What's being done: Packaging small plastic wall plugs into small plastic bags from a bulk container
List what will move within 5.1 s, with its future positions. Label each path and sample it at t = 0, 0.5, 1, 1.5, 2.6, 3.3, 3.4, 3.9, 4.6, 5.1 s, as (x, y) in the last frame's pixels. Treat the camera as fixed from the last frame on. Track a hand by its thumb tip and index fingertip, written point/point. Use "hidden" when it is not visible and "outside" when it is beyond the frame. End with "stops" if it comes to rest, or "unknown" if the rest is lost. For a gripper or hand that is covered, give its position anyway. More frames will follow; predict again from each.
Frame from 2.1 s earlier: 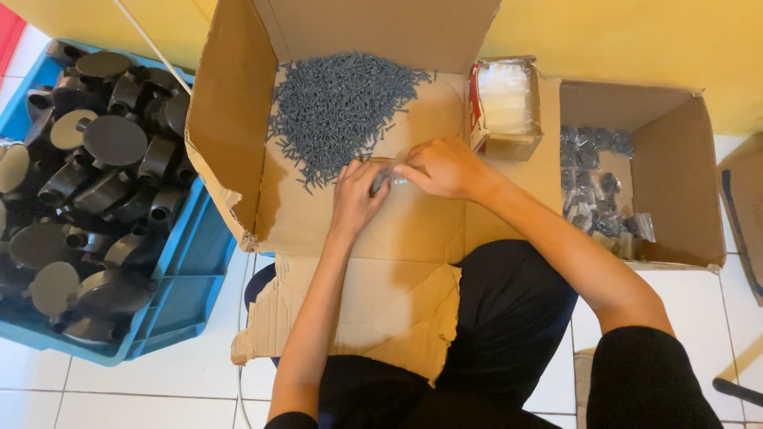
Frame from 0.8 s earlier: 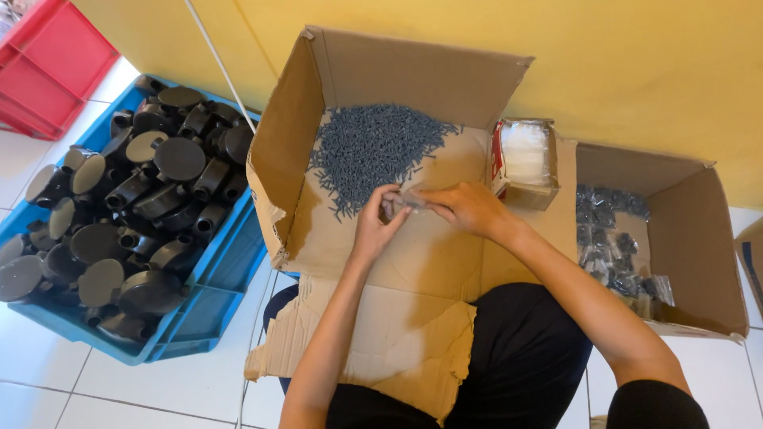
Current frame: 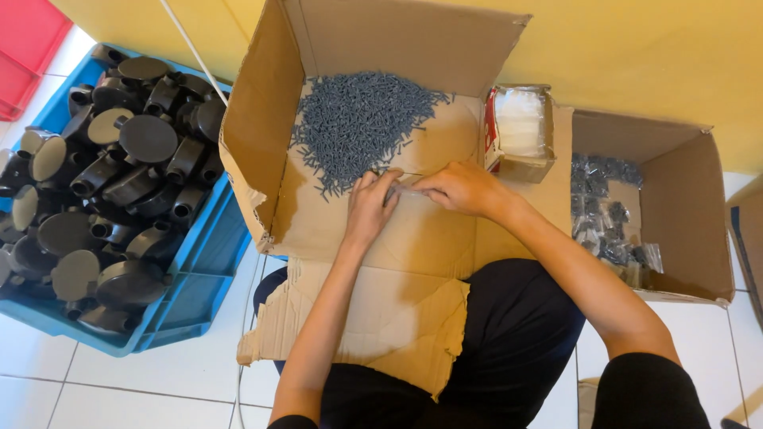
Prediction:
pinch of grey wall plugs: hidden hidden hidden hidden hidden (409, 135) (411, 135) (423, 161) (407, 180) (404, 192)
left hand: (397, 198)/(401, 176) (400, 203)/(409, 189) (399, 196)/(409, 187) (410, 206)/(412, 168) (399, 197)/(404, 180) (394, 205)/(402, 205) (394, 205)/(401, 206) (387, 196)/(397, 188) (396, 195)/(395, 172) (402, 201)/(400, 168)
right hand: (428, 194)/(419, 196) (421, 201)/(421, 203) (415, 208)/(419, 204) (407, 215)/(405, 212) (428, 153)/(425, 151) (411, 151)/(412, 149) (411, 153)/(413, 153) (412, 170)/(404, 159) (415, 185)/(415, 185) (414, 200)/(425, 199)

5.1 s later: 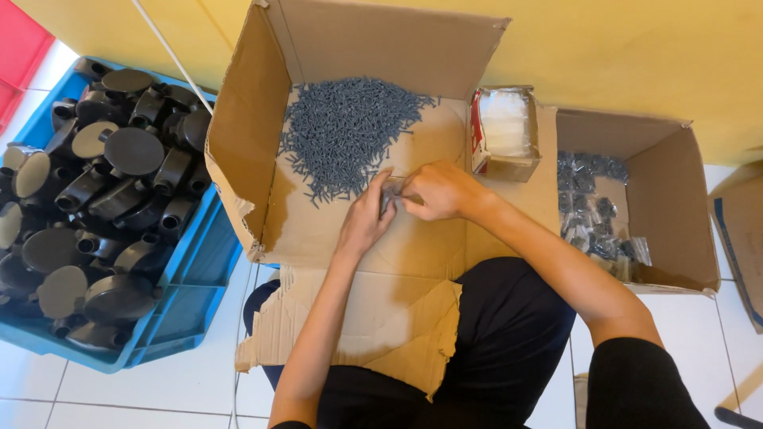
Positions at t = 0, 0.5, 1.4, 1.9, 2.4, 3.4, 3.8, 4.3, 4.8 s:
left hand: (392, 205)/(389, 173) (393, 206)/(393, 171) (391, 205)/(394, 172) (390, 205)/(393, 173) (394, 207)/(395, 195) (400, 211)/(399, 192) stops
right hand: (403, 204)/(415, 203) (400, 207)/(416, 205) (397, 211)/(415, 209) (395, 211)/(414, 210) (396, 213)/(413, 208) (411, 141)/(412, 131) (419, 139)/(416, 132) (417, 141)/(417, 140) (423, 138)/(425, 136)

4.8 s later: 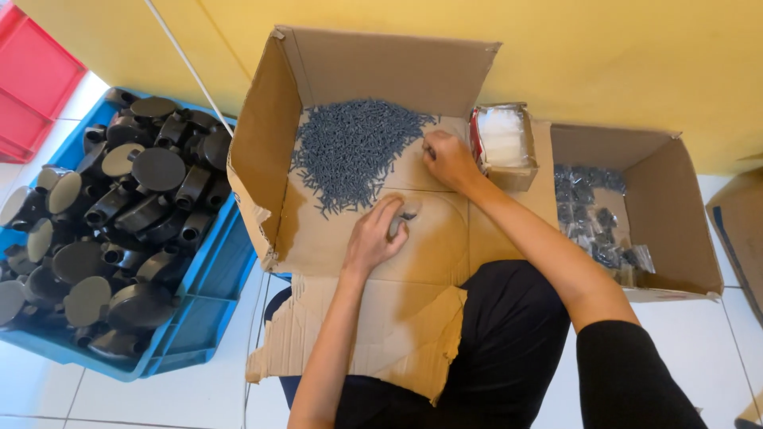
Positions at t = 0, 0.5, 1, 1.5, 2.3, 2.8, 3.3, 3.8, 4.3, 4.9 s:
pinch of grey wall plugs: (428, 148) (432, 158) (434, 161) (417, 197) (406, 206) hidden hidden hidden hidden hidden
pinch of grey wall plugs: hidden hidden hidden hidden hidden (401, 162) (403, 165) (404, 167) (419, 170) (422, 187)
right hand: (425, 152)/(428, 151) (427, 162)/(428, 160) (424, 167)/(426, 161) (409, 203)/(409, 200) (407, 207)/(405, 209) (402, 176)/(399, 174) (402, 175)/(402, 175) (404, 172)/(405, 170) (418, 173)/(411, 169) (412, 200)/(409, 195)

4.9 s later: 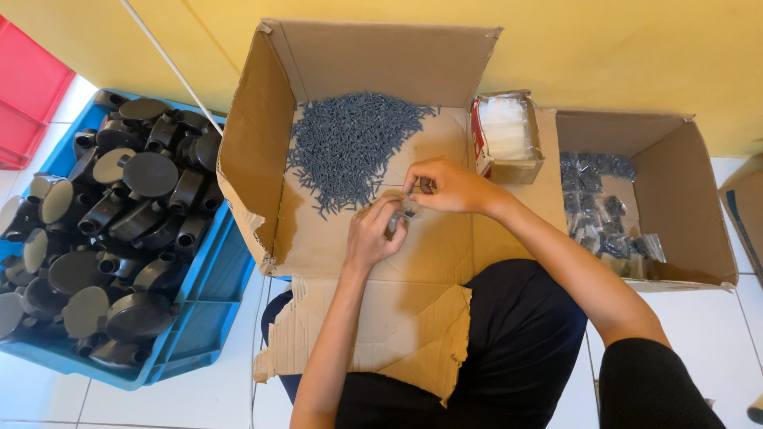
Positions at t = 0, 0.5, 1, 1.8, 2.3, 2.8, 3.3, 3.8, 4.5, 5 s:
pinch of grey wall plugs: (422, 185) (414, 198) (408, 203) hidden hidden hidden hidden hidden hidden hidden
pinch of grey wall plugs: hidden hidden hidden hidden (346, 113) (360, 124) (442, 175) (434, 179) (429, 186) (425, 206)
left hand: (406, 216)/(405, 210) (405, 217)/(404, 212) (404, 217)/(404, 212) (400, 219)/(401, 212) (399, 218)/(399, 209) (403, 223)/(404, 212) (415, 225)/(409, 210) (421, 229)/(410, 208) (405, 215)/(405, 207) (406, 217)/(405, 209)
right hand: (412, 199)/(409, 194) (412, 208)/(413, 205) (410, 214)/(412, 215) (404, 155)/(402, 154) (348, 121)/(354, 129) (347, 134)/(347, 129) (423, 180)/(422, 181) (419, 188)/(414, 177) (416, 195)/(413, 190) (417, 212)/(418, 210)

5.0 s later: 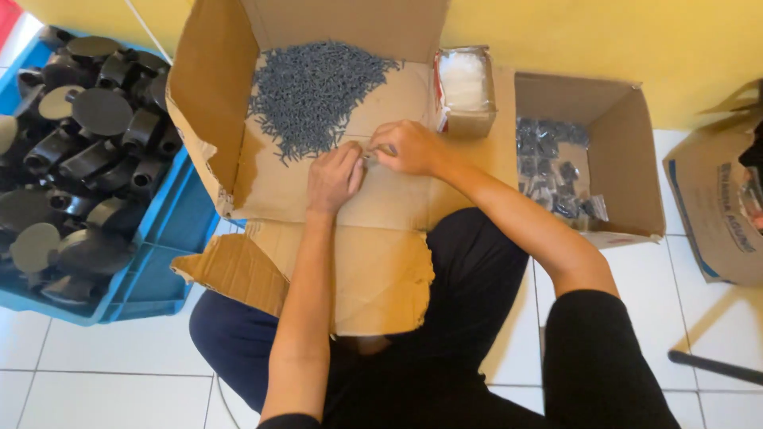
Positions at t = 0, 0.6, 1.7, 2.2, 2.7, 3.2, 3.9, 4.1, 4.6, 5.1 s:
pinch of grey wall plugs: hidden hidden hidden hidden (341, 59) (357, 71) (383, 44) (377, 100) (369, 139) (369, 144)
right hand: (372, 155)/(374, 153) (368, 177)/(380, 172) (371, 173)/(377, 166) (360, 123)/(359, 119) (341, 73)/(343, 70) (359, 84)/(358, 85) (377, 54)/(365, 43) (360, 110)/(353, 101) (364, 151)/(359, 141) (368, 154)/(368, 145)

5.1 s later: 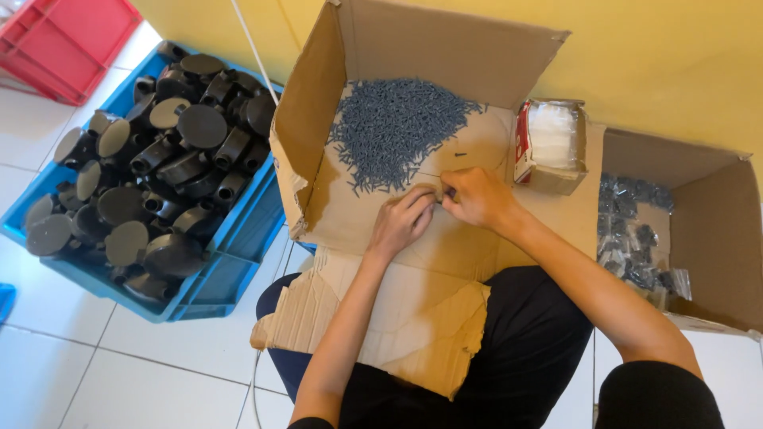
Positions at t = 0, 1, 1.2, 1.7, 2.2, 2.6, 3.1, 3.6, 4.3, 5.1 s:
single grey wall plug: (460, 154) (460, 154) (460, 154) (460, 154) (461, 161) (462, 162) (444, 187) hidden hidden hidden
left hand: (432, 201)/(438, 203) (434, 201)/(440, 202) (434, 203)/(440, 203) (432, 200)/(438, 198) (435, 199)/(440, 196) (434, 200)/(439, 195) (436, 200)/(442, 192) (433, 200)/(437, 198) (431, 202)/(438, 199) (429, 202)/(444, 183)
right hand: (445, 201)/(446, 193) (441, 216)/(464, 216) (435, 225)/(456, 222) (435, 218)/(447, 217) (463, 166)/(461, 160) (455, 165)/(459, 162) (438, 195)/(438, 192) (443, 208)/(445, 207) (442, 214)/(445, 213) (448, 151)/(440, 143)

